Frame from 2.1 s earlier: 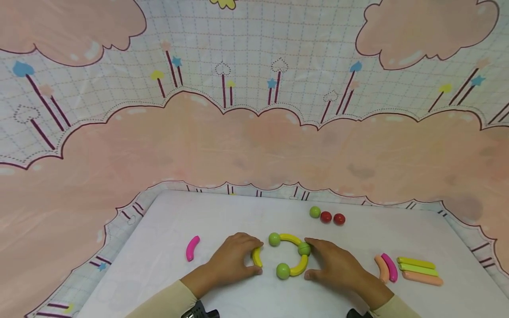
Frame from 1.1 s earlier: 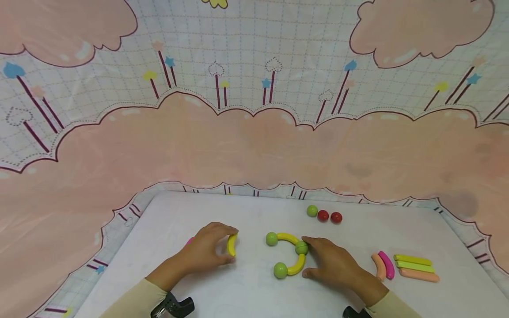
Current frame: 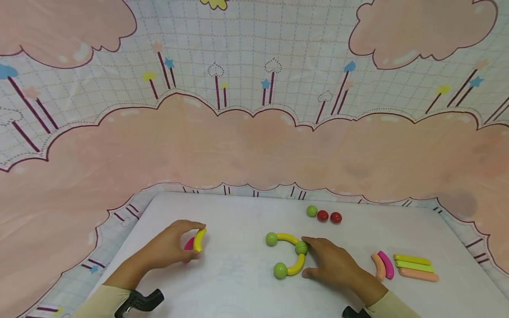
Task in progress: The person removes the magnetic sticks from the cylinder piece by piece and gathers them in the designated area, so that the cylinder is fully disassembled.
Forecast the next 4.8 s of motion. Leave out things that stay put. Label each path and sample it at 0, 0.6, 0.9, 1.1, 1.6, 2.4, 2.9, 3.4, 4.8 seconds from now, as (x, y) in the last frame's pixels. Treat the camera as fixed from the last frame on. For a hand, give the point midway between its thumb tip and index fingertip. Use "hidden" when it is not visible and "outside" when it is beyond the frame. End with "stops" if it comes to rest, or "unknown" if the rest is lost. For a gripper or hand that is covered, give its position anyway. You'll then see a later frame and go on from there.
yellow curved magnetic stick: (198, 239) (184, 242) (180, 245) stops
left hand: (198, 240) (183, 243) (180, 246) (180, 247) (182, 250) (202, 230) (239, 242) (255, 241) (268, 240)

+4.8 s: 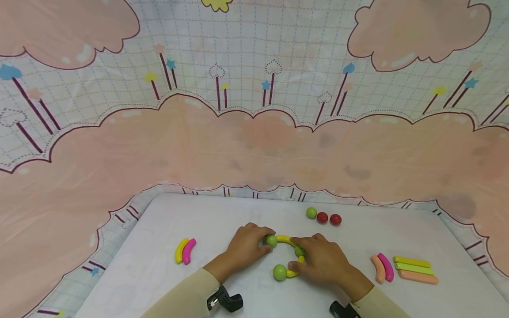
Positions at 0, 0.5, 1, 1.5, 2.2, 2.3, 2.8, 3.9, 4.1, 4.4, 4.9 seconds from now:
green magnetic ball: (271, 241) (269, 241) (263, 238) (255, 229) (240, 213) (239, 211) (231, 205) (221, 206) stops
left hand: (268, 241) (266, 241) (259, 239) (251, 229) (236, 213) (235, 212) (227, 205) (217, 207) (216, 205) (216, 204) (235, 206)
right hand: (284, 253) (284, 252) (284, 253) (288, 252) (289, 251) (289, 251) (289, 251) (289, 250) (289, 249) (291, 247) (296, 250)

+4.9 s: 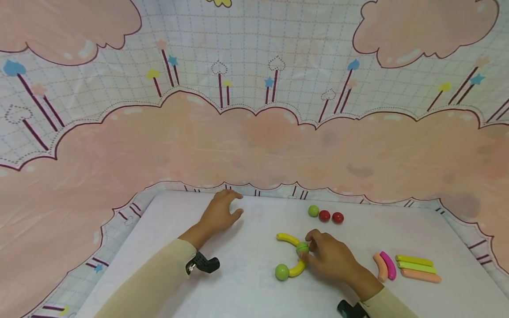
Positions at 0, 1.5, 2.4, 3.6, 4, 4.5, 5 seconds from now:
yellow curved magnetic stick: (289, 238) (285, 241) (278, 249) (268, 255) (258, 252) (246, 249) (232, 246)
green magnetic ball: (282, 272) (285, 277) (302, 280) stops
left hand: (237, 204) (270, 248) (275, 254) (268, 257) (258, 252) (246, 250) (231, 248)

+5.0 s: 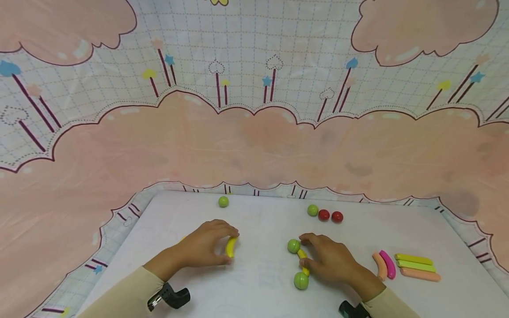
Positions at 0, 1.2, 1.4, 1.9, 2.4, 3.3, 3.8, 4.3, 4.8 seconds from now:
yellow curved magnetic stick: (231, 246) (208, 250) (205, 251) (200, 251) (197, 251) stops
left hand: (230, 248) (207, 251) (205, 252) (200, 252) (196, 254) (218, 248) (251, 251) (266, 250) (279, 247)

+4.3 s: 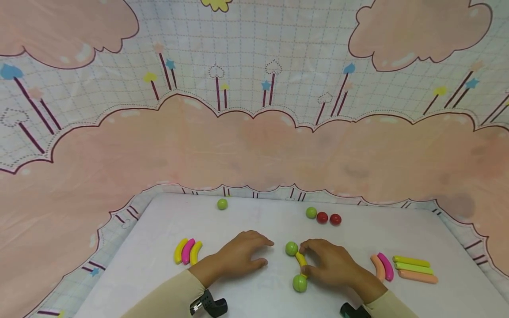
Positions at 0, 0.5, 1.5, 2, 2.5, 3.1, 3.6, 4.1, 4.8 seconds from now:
green magnetic ball: (291, 249) (291, 249) (288, 245) (287, 243) (281, 238) (264, 227) (246, 218) (231, 213) (217, 207)
left hand: (265, 253) (277, 250) (285, 245) (284, 243) (277, 238) (260, 227) (243, 218) (228, 213) (214, 206)

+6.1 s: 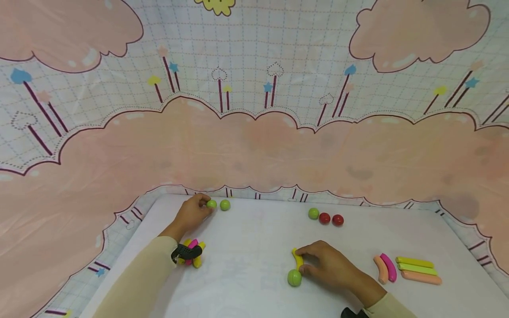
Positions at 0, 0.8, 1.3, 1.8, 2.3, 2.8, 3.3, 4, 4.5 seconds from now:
green magnetic ball: (294, 277) (294, 277) (294, 277) (294, 277) (294, 277) (294, 277) (294, 279) (292, 280) (284, 272)
left hand: (206, 204) (209, 204) (208, 196) (242, 213) (270, 252) (283, 271) (289, 280) (288, 281) (280, 271)

